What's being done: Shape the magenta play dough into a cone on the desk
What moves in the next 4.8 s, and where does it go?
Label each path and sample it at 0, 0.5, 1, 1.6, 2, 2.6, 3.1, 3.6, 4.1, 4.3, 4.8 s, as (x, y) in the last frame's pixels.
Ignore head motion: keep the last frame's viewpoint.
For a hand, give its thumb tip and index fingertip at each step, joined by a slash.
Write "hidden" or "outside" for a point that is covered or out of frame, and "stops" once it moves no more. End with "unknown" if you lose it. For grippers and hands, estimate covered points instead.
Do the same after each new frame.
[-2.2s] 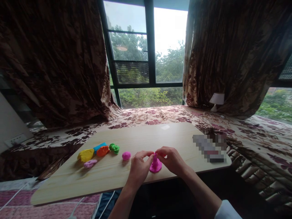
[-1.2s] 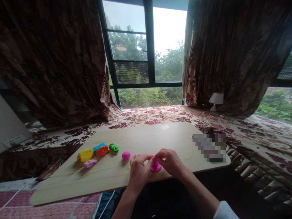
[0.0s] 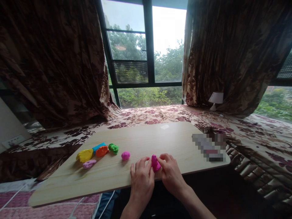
left hand: (150, 168)/(155, 159) (151, 165)/(154, 154) (155, 163)/(154, 160) (156, 164)/(157, 161) (155, 163)/(156, 162) (153, 166)/(155, 161) (153, 167)/(156, 160) (153, 167)/(155, 163) (152, 168)/(153, 160) (152, 169)/(151, 157) (151, 170)/(150, 157)
right hand: (162, 167)/(153, 159) (165, 165)/(154, 156) (165, 166)/(155, 164) (166, 168)/(156, 167) (167, 168)/(154, 161) (156, 164)/(153, 160) (156, 163)/(154, 161) (153, 164)/(156, 164) (156, 166)/(156, 166) (157, 164)/(154, 163) (154, 163)/(156, 161)

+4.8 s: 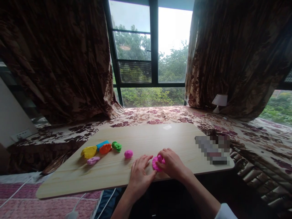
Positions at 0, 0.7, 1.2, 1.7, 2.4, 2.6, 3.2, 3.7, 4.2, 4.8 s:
left hand: (154, 170)/(154, 157) (157, 170)/(157, 161) (157, 169)/(157, 162) (157, 170)/(158, 163) (159, 161)/(161, 161) (159, 161)/(160, 159) (161, 158)/(161, 157) (161, 158)/(160, 153) (162, 162)/(161, 156) (162, 163)/(163, 163)
right hand: (158, 162)/(159, 161) (160, 163)/(159, 164) (158, 161)/(157, 159) (159, 158)/(157, 157) (161, 158)/(159, 161) (163, 158)/(159, 160) (165, 162)/(159, 163) (169, 153)/(163, 150) (168, 158)/(162, 155) (168, 161)/(161, 161)

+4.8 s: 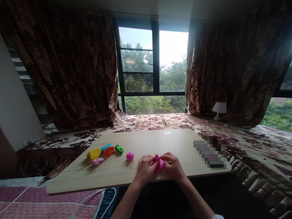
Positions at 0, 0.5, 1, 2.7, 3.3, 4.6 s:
right hand: (166, 160)/(159, 159) (169, 160)/(162, 160) (167, 165)/(159, 163) (168, 162)/(161, 159) (167, 163)/(161, 161) (160, 157)/(158, 159)

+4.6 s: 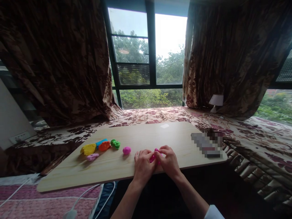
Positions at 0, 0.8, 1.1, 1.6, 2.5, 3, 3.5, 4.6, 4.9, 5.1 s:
right hand: (157, 152)/(155, 153) (158, 147)/(157, 152) (157, 153)/(154, 154) (159, 154)/(156, 155) (166, 159)/(158, 156) (163, 158)/(155, 155) (165, 153)/(158, 152) (165, 156)/(157, 152) (164, 157)/(157, 155) (162, 158)/(156, 158)

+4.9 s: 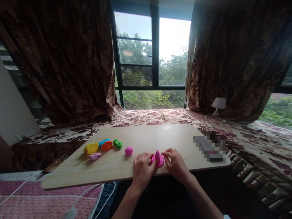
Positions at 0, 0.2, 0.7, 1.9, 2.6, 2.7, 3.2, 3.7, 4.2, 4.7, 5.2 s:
magenta play dough cone with round base: (158, 159) (159, 160) (158, 158) (158, 165) (155, 164) (155, 163) (156, 163) (161, 171) (159, 169) (161, 169) (162, 170)
left hand: (158, 158)/(158, 157) (158, 158)/(158, 158) (160, 158)/(159, 156) (159, 158)/(161, 153) (154, 153)/(155, 150) (154, 153)/(155, 149) (152, 153)/(156, 147) (158, 162)/(164, 156) (160, 164)/(163, 154) (161, 165)/(163, 153) (163, 167)/(167, 155)
right hand: (166, 158)/(160, 156) (165, 159)/(159, 159) (168, 157)/(163, 156) (164, 159)/(159, 155) (158, 164)/(156, 154) (157, 165)/(155, 155) (161, 165)/(156, 157) (165, 173)/(156, 165) (166, 167)/(158, 157) stops

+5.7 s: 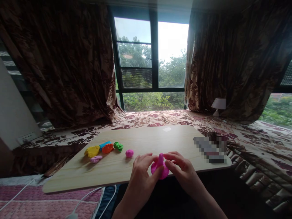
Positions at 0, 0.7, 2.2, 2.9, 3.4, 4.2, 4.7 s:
magenta play dough cone with round base: (161, 167) (159, 167) (159, 165) (162, 172) (162, 172) (165, 176) (163, 173)
left hand: (163, 166)/(163, 160) (158, 164)/(159, 154) (157, 161)/(153, 151) (159, 163)/(166, 161) (160, 165)/(164, 160) (164, 169)/(163, 159) (163, 168)/(166, 162)
right hand: (167, 161)/(162, 156) (162, 169)/(160, 163) (163, 173)/(159, 159) (163, 171)/(158, 169) (161, 169)/(157, 163) (165, 163)/(161, 170) (165, 173)/(161, 163)

